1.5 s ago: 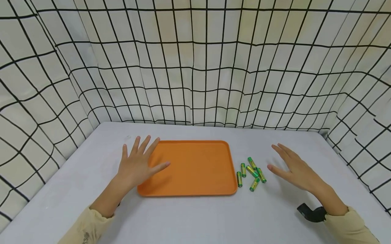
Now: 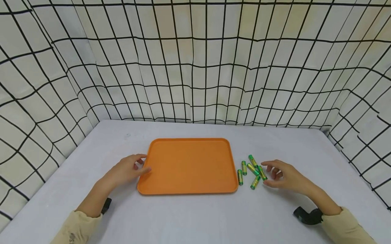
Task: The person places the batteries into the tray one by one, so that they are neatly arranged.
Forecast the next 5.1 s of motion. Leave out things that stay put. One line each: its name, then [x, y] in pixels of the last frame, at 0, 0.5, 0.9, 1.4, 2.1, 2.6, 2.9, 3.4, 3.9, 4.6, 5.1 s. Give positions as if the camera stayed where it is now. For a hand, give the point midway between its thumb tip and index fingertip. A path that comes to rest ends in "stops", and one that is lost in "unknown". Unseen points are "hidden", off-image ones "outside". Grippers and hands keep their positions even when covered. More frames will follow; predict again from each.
green and yellow battery: [263, 173] [263, 173] [262, 173] [264, 173] [264, 173] [264, 170] [262, 169] [258, 165] [247, 162] [234, 158] [220, 156]
right hand: [254, 173] [253, 172] [253, 173] [254, 174] [255, 174] [254, 171] [253, 171] [249, 167] [238, 164] [225, 160] [211, 158]

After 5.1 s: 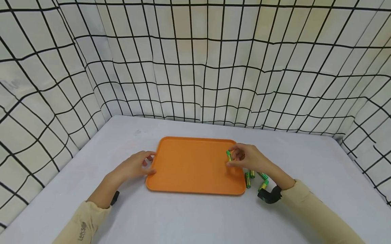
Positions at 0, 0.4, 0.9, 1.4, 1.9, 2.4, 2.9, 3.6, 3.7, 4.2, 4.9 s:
green and yellow battery: [229, 157] [224, 153] [215, 150] [207, 148] [197, 145] [189, 144] [182, 147] [180, 150] stops
right hand: [220, 158] [215, 155] [207, 152] [198, 150] [189, 147] [180, 146] [173, 150] [171, 153] stops

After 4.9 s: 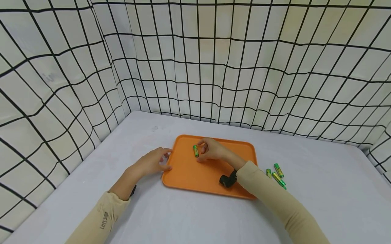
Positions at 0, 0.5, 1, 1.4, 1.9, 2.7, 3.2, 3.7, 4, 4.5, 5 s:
right hand: [190, 152] [194, 152] [194, 157] [194, 161] [200, 164] [211, 168] [221, 168] [233, 168] [238, 170] [248, 175] [261, 180]

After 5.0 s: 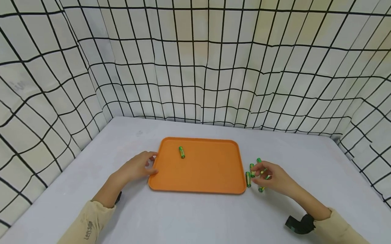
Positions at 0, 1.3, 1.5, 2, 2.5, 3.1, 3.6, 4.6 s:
green and yellow battery: [263, 188] [264, 185] [264, 184] [265, 184] [266, 184] [266, 182] [264, 175] [253, 167]
right hand: [245, 176] [256, 184] [256, 185] [256, 185] [257, 186] [257, 185] [255, 178] [245, 170]

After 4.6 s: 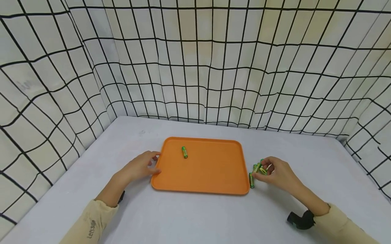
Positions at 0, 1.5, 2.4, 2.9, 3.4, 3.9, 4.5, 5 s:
green and yellow battery: [257, 168] [235, 152] [224, 150] [223, 147] [218, 145] [216, 147] stops
right hand: [249, 171] [228, 155] [217, 153] [215, 150] [211, 148] stops

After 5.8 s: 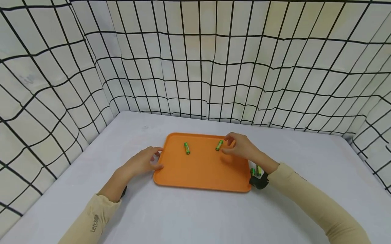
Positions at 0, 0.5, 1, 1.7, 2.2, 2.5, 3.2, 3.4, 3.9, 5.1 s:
green and yellow battery: hidden hidden hidden [269, 164] [269, 164] [269, 164] [268, 163] [268, 163] [268, 161] [261, 159]
right hand: [216, 145] [223, 148] [235, 150] [253, 154] [258, 157] [258, 159] [258, 162] [258, 161] [259, 160] [251, 158]

